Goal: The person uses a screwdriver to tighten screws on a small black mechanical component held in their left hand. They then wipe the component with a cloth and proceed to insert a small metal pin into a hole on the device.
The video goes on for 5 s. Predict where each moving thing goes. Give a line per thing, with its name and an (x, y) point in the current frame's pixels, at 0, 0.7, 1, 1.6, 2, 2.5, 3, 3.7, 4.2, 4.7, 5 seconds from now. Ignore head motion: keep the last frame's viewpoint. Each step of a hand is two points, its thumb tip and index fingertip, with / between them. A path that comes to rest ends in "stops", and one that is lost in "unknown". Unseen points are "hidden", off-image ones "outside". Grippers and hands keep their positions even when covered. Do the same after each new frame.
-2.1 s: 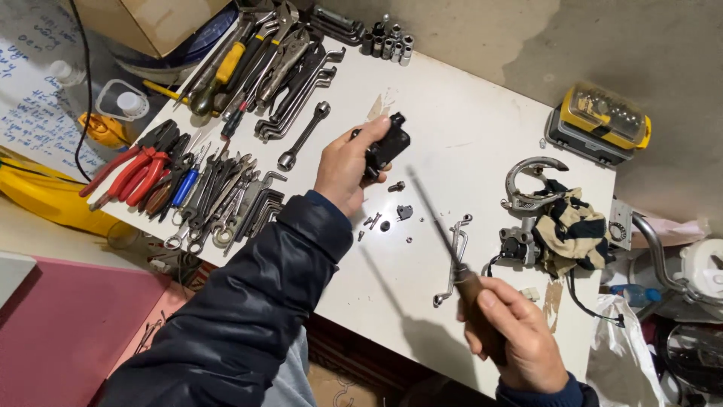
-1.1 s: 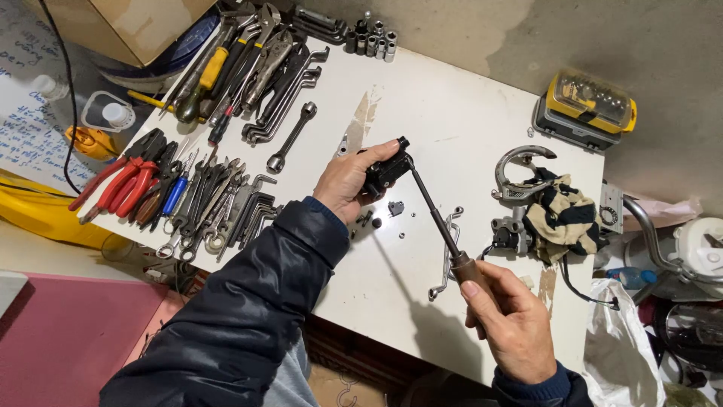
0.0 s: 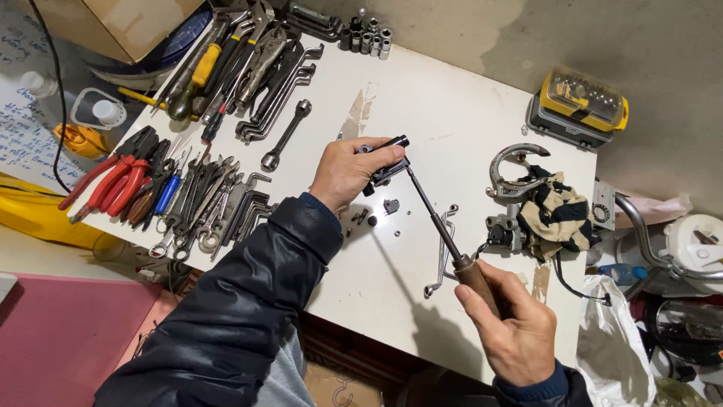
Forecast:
wooden-handled screwdriver: (463, 263) (462, 264) (459, 258) (439, 264) (441, 265) (441, 264) (439, 266) stops
left hand: (403, 151)/(399, 143) (403, 150)/(400, 139) (394, 142)/(394, 139) (377, 134)/(376, 143) (379, 133)/(383, 141) (385, 136)/(380, 150) (381, 134)/(380, 144) (392, 141)/(387, 146) (393, 143)/(391, 148) (391, 129)/(394, 131) (391, 137)/(392, 136)
right hand: (461, 293)/(475, 266) (467, 294)/(472, 274) (461, 286)/(471, 258) (444, 293)/(453, 264) (446, 293)/(456, 264) (445, 293)/(457, 264) (442, 295)/(457, 265) (434, 288)/(450, 264) (432, 296)/(450, 270) (431, 300)/(450, 272) (431, 291)/(450, 264)

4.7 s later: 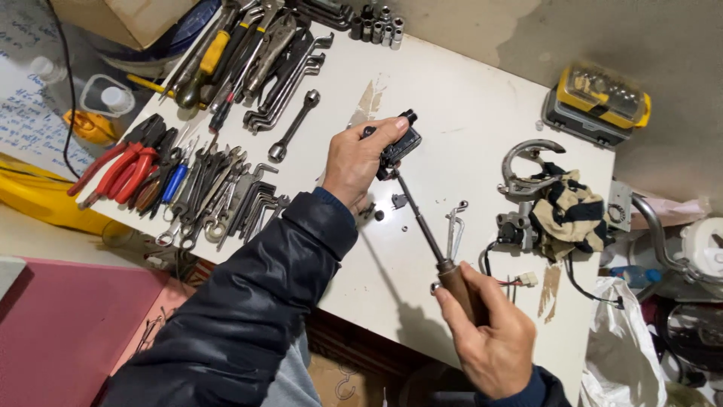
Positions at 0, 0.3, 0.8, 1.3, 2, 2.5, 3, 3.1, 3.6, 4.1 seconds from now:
wooden-handled screwdriver: (445, 266) (444, 261) (463, 263) (453, 268) (452, 269) (456, 270) (460, 277) stops
left hand: (404, 121)/(407, 124) (404, 129)/(404, 128) (376, 121)/(396, 135) (376, 119)/(402, 134) (380, 121)/(408, 137) (383, 115)/(403, 128) (400, 126)/(410, 134) (401, 126)/(412, 136) (402, 126)/(410, 138) (408, 127)/(411, 147)
right hand: (440, 298)/(460, 270) (440, 288)/(461, 262) (474, 296)/(473, 264) (475, 300)/(459, 275) (474, 299)/(458, 275) (483, 300)/(461, 278) (489, 301)/(456, 298) (490, 306)/(459, 293) (483, 304)/(455, 286) (473, 306)/(468, 273)

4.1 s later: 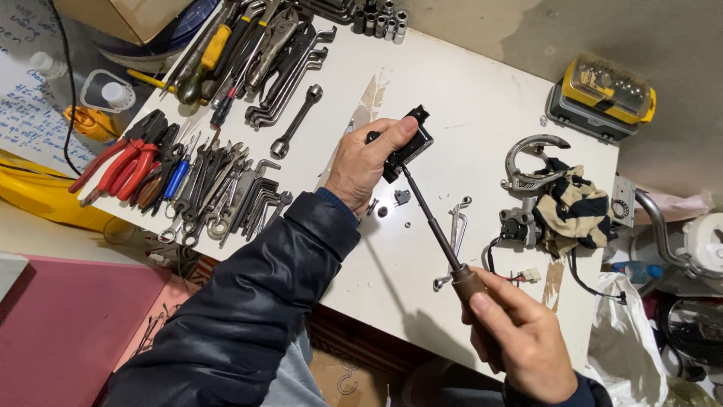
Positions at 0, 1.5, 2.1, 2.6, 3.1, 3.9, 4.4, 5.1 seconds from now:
black brake master cylinder: (404, 144) (405, 181) (414, 193) (445, 220) (448, 239) (422, 234) (419, 249) (411, 242)
wooden-handled screwdriver: (460, 272) (484, 258) (478, 266) (475, 237) stops
left hand: (412, 122)/(415, 143) (399, 151)/(413, 175) (411, 161)/(422, 188) (444, 200)/(442, 210) (442, 224)/(438, 213) (404, 219)/(413, 223) (437, 235)/(430, 242) (420, 209)/(426, 230)
right hand: (477, 302)/(472, 269) (478, 281)/(499, 257) (472, 283)/(494, 260) (449, 254)/(463, 226) (451, 262)/(457, 232) (419, 263)/(437, 229) (413, 274)/(439, 241) (434, 287)/(433, 266)

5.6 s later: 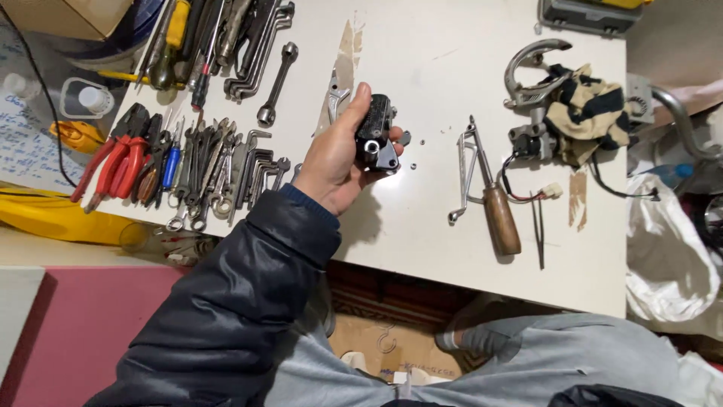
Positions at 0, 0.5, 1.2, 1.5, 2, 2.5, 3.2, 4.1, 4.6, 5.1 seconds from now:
black brake master cylinder: (376, 133) (376, 133) (432, 154) (442, 159) (442, 186) (468, 177) (455, 169) (379, 124) (331, 114) (332, 123)
beige and black striped cloth: (587, 115) (587, 115) (591, 110) (592, 103) (473, 139) (503, 117) (528, 120) (614, 107) (559, 151) (555, 148)
left hand: (367, 86)/(379, 106) (370, 85)/(379, 107) (425, 118)/(441, 140) (439, 116)/(454, 142) (448, 139)/(455, 150) (479, 137)/(488, 156) (460, 126)/(470, 150) (385, 84)/(394, 96) (323, 69)/(342, 87) (330, 80)/(347, 98)

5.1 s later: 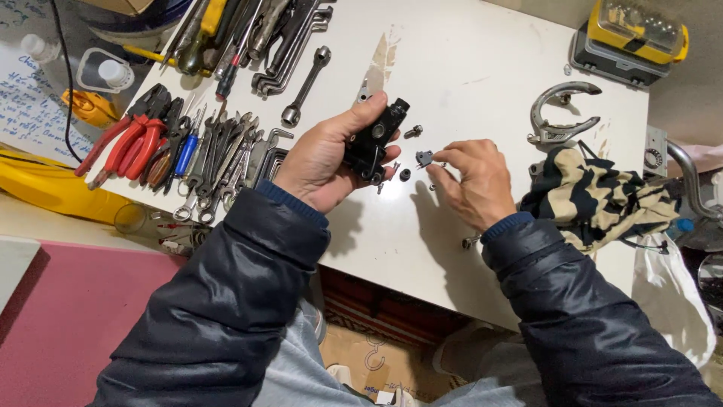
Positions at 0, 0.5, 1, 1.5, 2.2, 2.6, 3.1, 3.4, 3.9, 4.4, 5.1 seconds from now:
black brake master cylinder: (375, 140) (377, 142) (373, 142) (372, 142) (366, 138) (364, 147) (366, 145) (368, 147) (378, 171) (387, 188) (400, 183)
short metal pin (bolt): (413, 132) (413, 132) (413, 132) (413, 132) (413, 132) (413, 132) (425, 128) (432, 119) (444, 158) (450, 175) (460, 180)
left hand: (383, 98)/(393, 116) (386, 100)/(395, 120) (381, 99)/(390, 119) (382, 98)/(390, 120) (369, 92)/(382, 108) (369, 98)/(383, 117) (372, 97)/(384, 118) (379, 99)/(385, 117) (409, 140)/(409, 151) (424, 165)/(421, 170) (438, 177)/(433, 173)
right hand: (430, 168)/(435, 161) (410, 174)/(409, 167) (425, 167)/(423, 159) (434, 162)/(435, 152) (450, 151)/(447, 147) (431, 133)/(427, 122) (426, 130)/(430, 133) (439, 126)/(442, 119) (453, 171)/(460, 144) (457, 186)/(461, 162) (471, 187)/(473, 168)

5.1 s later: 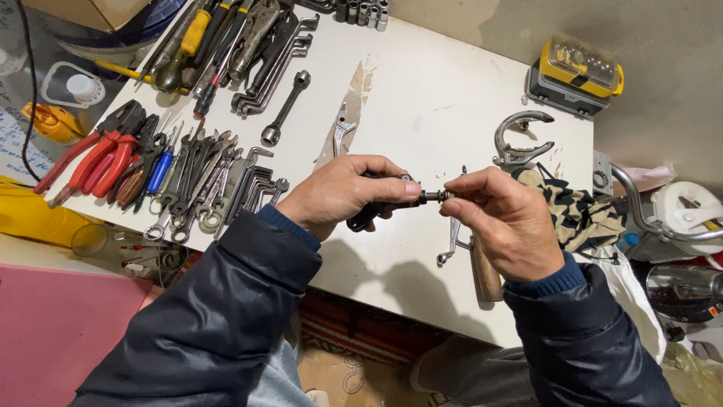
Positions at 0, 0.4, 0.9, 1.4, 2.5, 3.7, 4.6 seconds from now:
black brake master cylinder: (382, 199) (383, 198) (392, 192) stops
short metal pin (bolt): (437, 196) (438, 201) (441, 198) (445, 203) (457, 199) (464, 205) (448, 206)
left hand: (418, 193)/(412, 189) (417, 200)/(411, 193) (425, 204)/(418, 186) (429, 212)/(424, 189) (426, 202)/(417, 186) (437, 208)/(427, 190) (430, 207)/(421, 187)
right hand: (447, 203)/(448, 185) (448, 207)/(445, 191) (452, 195)/(447, 201) (456, 179)/(450, 221) (462, 197)/(450, 182) (444, 215)/(445, 196) (457, 192)/(437, 207)

